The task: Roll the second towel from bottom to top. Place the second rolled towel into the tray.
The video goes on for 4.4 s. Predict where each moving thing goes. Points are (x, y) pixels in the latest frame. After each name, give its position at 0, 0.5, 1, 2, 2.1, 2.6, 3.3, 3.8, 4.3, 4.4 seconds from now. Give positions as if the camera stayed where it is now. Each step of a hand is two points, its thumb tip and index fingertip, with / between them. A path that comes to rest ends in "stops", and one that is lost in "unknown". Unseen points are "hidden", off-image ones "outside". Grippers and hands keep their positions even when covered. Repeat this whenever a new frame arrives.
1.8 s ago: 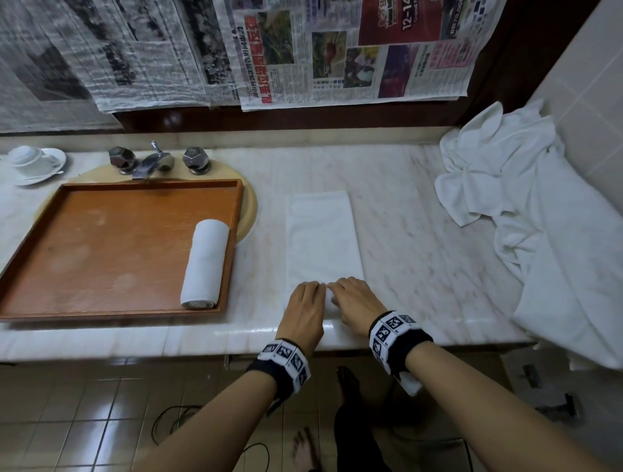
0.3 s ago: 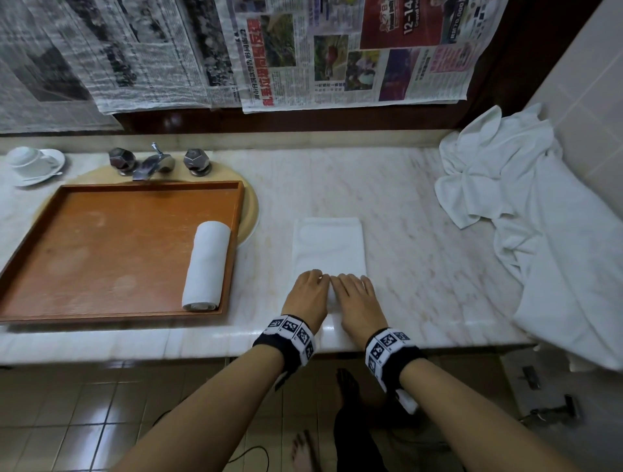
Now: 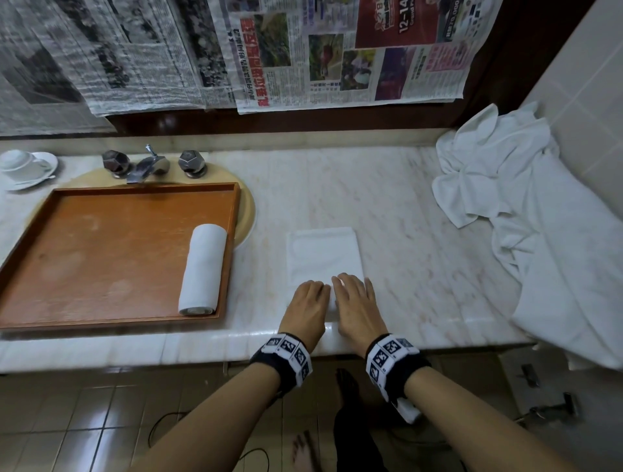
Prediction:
white hand towel: (324, 263) (323, 267) (325, 274) (326, 274) (327, 273) (326, 262) (191, 209) (166, 258) (172, 264) (172, 265)
left hand: (309, 325)/(325, 303) (312, 323)/(326, 294) (312, 326)/(326, 303) (321, 296)/(316, 262) (322, 294)/(315, 260) (333, 282)/(316, 250) (209, 229)/(176, 221) (174, 251)/(168, 275) (176, 251)/(172, 277) (176, 250)/(174, 275)
right hand: (347, 320)/(337, 288) (341, 289)/(330, 280) (341, 298)/(330, 286) (333, 288)/(329, 251) (334, 293)/(329, 249) (331, 284)/(332, 254) (236, 237)/(256, 210) (207, 251)/(224, 247) stops

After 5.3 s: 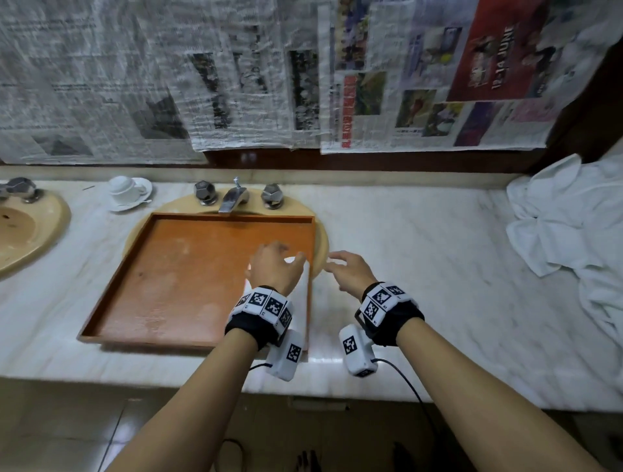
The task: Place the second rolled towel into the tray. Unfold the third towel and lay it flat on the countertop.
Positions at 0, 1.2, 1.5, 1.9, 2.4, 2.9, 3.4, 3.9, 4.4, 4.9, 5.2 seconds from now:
white hand towel: hidden outside outside (613, 32) (566, 23) (603, 66) outside (497, 175) (428, 290) (420, 295) (421, 291)
left hand: (297, 255)/(286, 252) outside outside outside outside outside unknown
right hand: (320, 265)/(324, 257) outside outside outside outside unknown

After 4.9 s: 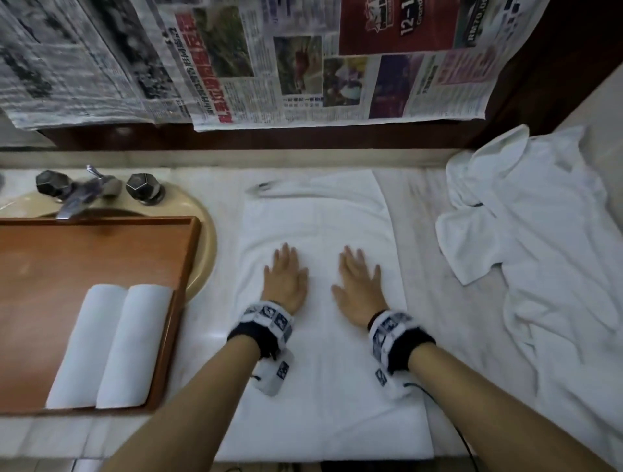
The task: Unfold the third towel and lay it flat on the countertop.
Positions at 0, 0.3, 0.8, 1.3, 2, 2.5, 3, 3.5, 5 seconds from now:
white hand towel: (321, 311) (322, 308) (320, 311) (320, 316) (320, 309) (323, 294) (323, 277) (325, 266) (323, 308)
left hand: (306, 272)/(295, 251) (268, 302)/(253, 278) (296, 358)/(285, 325) (310, 388)/(302, 351) (312, 309)/(304, 284) (299, 257)/(288, 240) (272, 223)/(253, 217) (305, 192)/(295, 183) (256, 303)/(241, 283)
right hand: (331, 285)/(339, 256) (377, 306)/(396, 280) (330, 365)/(340, 327) (309, 412)/(317, 361) (323, 321)/(325, 290) (341, 269)/(351, 244) (359, 230)/(380, 214) (333, 203)/(340, 183) (372, 308)/(390, 280)

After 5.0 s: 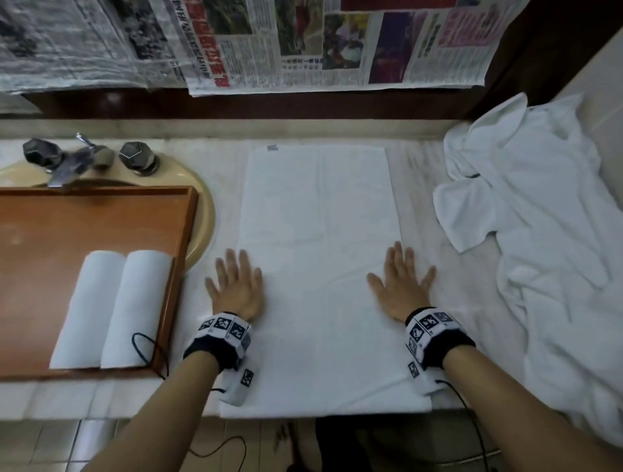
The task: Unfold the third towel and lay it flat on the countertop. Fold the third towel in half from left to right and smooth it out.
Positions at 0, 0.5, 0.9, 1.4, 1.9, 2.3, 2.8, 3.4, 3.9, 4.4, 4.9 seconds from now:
white hand towel: (323, 275) (322, 276) (322, 277) (322, 270) (325, 270) (323, 268) (310, 256) (280, 254) (284, 247) stops
left hand: (256, 271)/(241, 253) (265, 312)/(254, 288) (266, 324)/(252, 296) (296, 224)/(289, 208) (280, 214)/(268, 191) (281, 214)/(268, 194) (348, 208)/(336, 217) (251, 205)/(251, 223) (245, 198)/(246, 209) (240, 201)/(242, 213) (244, 200)/(244, 216)
right hand: (371, 275)/(389, 249) (350, 326)/(360, 294) (364, 340)/(383, 309) (322, 226)/(324, 204) (375, 163)/(378, 143) (371, 148)/(373, 147) (338, 122)/(333, 124) (264, 137)/(270, 142) (276, 146)/(275, 146) (272, 150)/(271, 140) (257, 183)/(249, 161)

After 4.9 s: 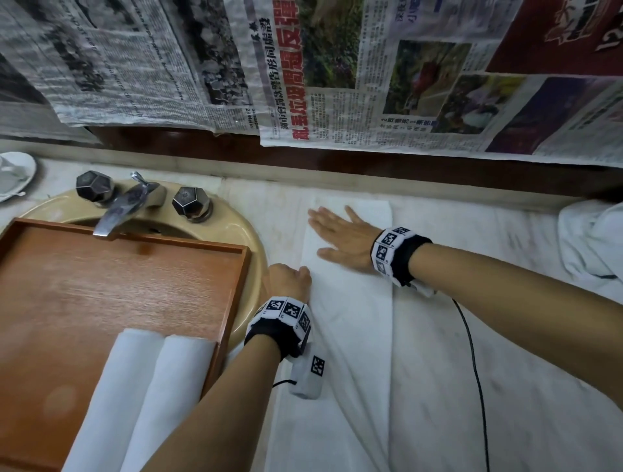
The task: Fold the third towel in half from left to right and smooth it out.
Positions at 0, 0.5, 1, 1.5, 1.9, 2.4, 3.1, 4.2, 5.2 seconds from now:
white hand towel: (346, 333) (346, 354) (356, 397) (342, 408) (342, 419) (340, 435) (335, 443) stops
left hand: (304, 268)/(300, 286) (302, 267)/(297, 283) (352, 415)/(356, 414) outside outside outside outside outside outside
right hand: (321, 249)/(313, 219) (383, 259)/(390, 226) (382, 391)/(374, 358) (379, 432)/(375, 385) outside/(379, 396) outside/(382, 410) outside/(395, 446) outside outside

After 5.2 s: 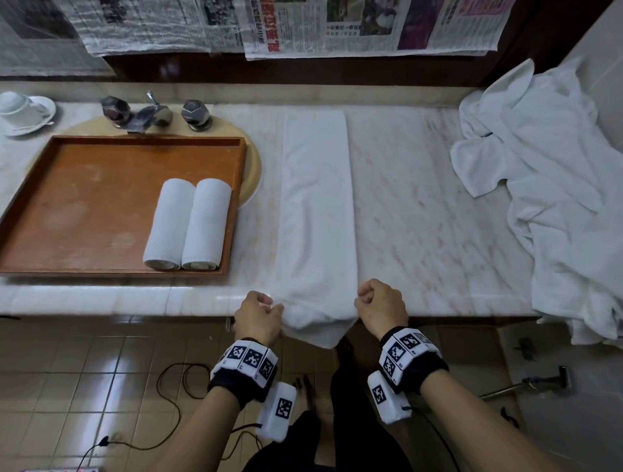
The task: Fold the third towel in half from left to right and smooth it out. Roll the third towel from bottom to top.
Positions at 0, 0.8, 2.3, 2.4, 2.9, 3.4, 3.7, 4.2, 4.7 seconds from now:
white hand towel: (317, 224) (318, 219) (319, 214) (319, 215) (318, 211) (319, 208) (318, 202) (327, 191) (327, 190)
left hand: (282, 303)/(273, 304) (287, 294)/(283, 310) (315, 256)/(303, 235) (303, 247)/(288, 230) (315, 199)/(302, 186) (297, 163)/(281, 159) (295, 144)/(279, 140) (315, 153)/(316, 134) (319, 159)/(326, 139)
right hand: (356, 297)/(358, 293) (351, 297)/(366, 311) (323, 269)/(333, 243) (330, 262)/(341, 237) (322, 218)/(331, 195) (334, 179)/(349, 165) (331, 174)/(340, 154) (339, 153)/(347, 136) (334, 167)/(334, 147)

